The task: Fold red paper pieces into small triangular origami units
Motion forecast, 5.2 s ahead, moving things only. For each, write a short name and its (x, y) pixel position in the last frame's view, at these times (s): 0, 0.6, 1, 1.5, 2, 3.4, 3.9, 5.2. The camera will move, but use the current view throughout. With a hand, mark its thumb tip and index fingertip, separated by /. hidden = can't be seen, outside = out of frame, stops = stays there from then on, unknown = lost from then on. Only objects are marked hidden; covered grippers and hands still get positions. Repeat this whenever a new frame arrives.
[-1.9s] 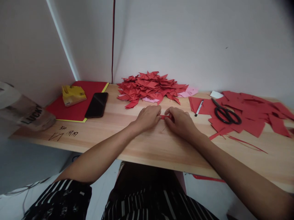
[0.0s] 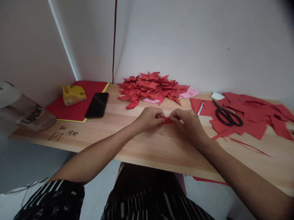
folded red paper strip: (167, 120) (167, 119) (167, 117) (161, 112) (164, 109) (167, 109) (167, 110) (170, 110)
left hand: (163, 120)/(164, 121) (168, 119)/(167, 119) (167, 121)/(171, 121) (161, 114)/(163, 113) (166, 116)/(167, 114) (168, 121)/(171, 120) (168, 120)/(169, 121) (165, 122)/(168, 113)
right hand: (172, 118)/(173, 121) (169, 114)/(170, 117) (172, 111)/(173, 110) (167, 121)/(162, 117) (167, 117)/(166, 120) (167, 115)/(170, 119) stops

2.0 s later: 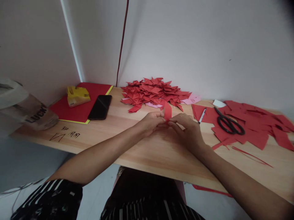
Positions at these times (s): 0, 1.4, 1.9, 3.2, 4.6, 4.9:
folded red paper strip: (167, 114) (169, 115) (169, 115) (172, 115) (176, 114) (176, 114)
left hand: (168, 122)/(170, 119) (170, 126)/(173, 125) (170, 126)/(172, 127) (168, 127)/(170, 119) (175, 123)/(173, 123) (172, 119)/(169, 125)
right hand: (170, 122)/(168, 125) (170, 120)/(173, 125) (169, 121)/(172, 125) (168, 121)/(174, 124) (172, 116)/(177, 122) (173, 116)/(177, 123)

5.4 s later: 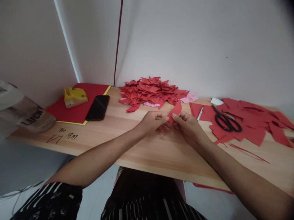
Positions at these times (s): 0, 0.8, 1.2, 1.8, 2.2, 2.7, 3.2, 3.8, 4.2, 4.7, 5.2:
folded red paper strip: (174, 112) (168, 108) (168, 110) (171, 111) (176, 117) (180, 118) (169, 118) (168, 118) (166, 121) (164, 120) (163, 119)
left hand: (169, 118)/(169, 122) (165, 117)/(164, 123) (169, 120)/(166, 123) (167, 117)/(167, 124) (172, 126)/(168, 130) (176, 125)/(169, 129) (163, 115)/(161, 120) (161, 116)/(165, 108) (161, 113)/(166, 110) (161, 110)/(163, 113) (161, 111)/(160, 114)
right hand: (172, 113)/(176, 121) (167, 118)/(171, 123) (168, 119)/(173, 124) (169, 117)/(170, 127) (167, 123)/(174, 132) (170, 117)/(175, 130) (173, 115)/(177, 124) (171, 118)/(173, 129) (169, 122)/(174, 134) (167, 123)/(175, 134) (171, 121)/(167, 117)

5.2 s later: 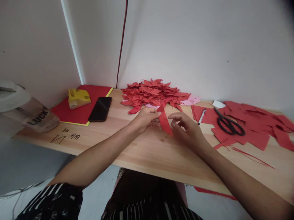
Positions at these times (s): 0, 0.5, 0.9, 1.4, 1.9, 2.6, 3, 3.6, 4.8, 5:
folded red paper strip: (164, 121) (165, 119) (167, 120) (167, 120) (166, 122) (166, 124) (166, 125) (165, 124) (172, 116) (171, 116)
left hand: (162, 113)/(162, 116) (166, 118)/(165, 118) (170, 122)/(168, 117) (171, 119)/(169, 117) (171, 121)/(169, 119) (172, 122)/(168, 122) (172, 123)/(168, 124) (168, 120)/(167, 121) (173, 122)/(168, 120) (172, 122)/(168, 121)
right hand: (172, 123)/(168, 119) (170, 130)/(164, 128) (170, 122)/(172, 125) (170, 121)/(172, 124) (168, 123)/(173, 127) (168, 125)/(173, 129) (168, 125)/(172, 129) (168, 123)/(173, 131) (175, 116)/(177, 125) (174, 117)/(177, 125)

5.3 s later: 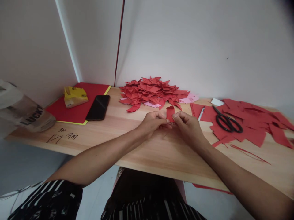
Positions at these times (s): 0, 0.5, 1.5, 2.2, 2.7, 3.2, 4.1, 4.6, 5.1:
folded red paper strip: (170, 114) (170, 114) (168, 114) (172, 114) (172, 114) (170, 115) (170, 123) (166, 117) (166, 116)
left hand: (170, 121)/(165, 120) (173, 123)/(167, 122) (168, 122)/(168, 125) (169, 121)/(168, 125) (169, 122)/(167, 124) (170, 123)/(167, 124) (170, 129)/(169, 130) (167, 118)/(168, 123) (165, 113)/(162, 118)
right hand: (174, 115)/(175, 124) (173, 116)/(178, 125) (172, 117)/(174, 125) (170, 118)/(174, 126) (170, 118)/(173, 126) (169, 119)/(173, 126) (169, 119)/(174, 130) (171, 118)/(170, 117) (170, 119)/(169, 117)

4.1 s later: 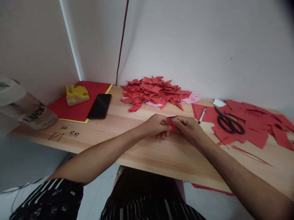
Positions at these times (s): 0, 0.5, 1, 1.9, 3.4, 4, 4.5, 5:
folded red paper strip: (172, 123) (168, 117) stops
left hand: (172, 129)/(170, 130) (169, 118)/(170, 123) (167, 113)/(164, 117) (166, 115)/(165, 115) (173, 119)/(171, 118) (174, 122)/(169, 119) stops
right hand: (171, 119)/(175, 129) (173, 118)/(171, 117) (172, 119)/(171, 117) (172, 123)/(172, 123) (173, 118)/(172, 120) stops

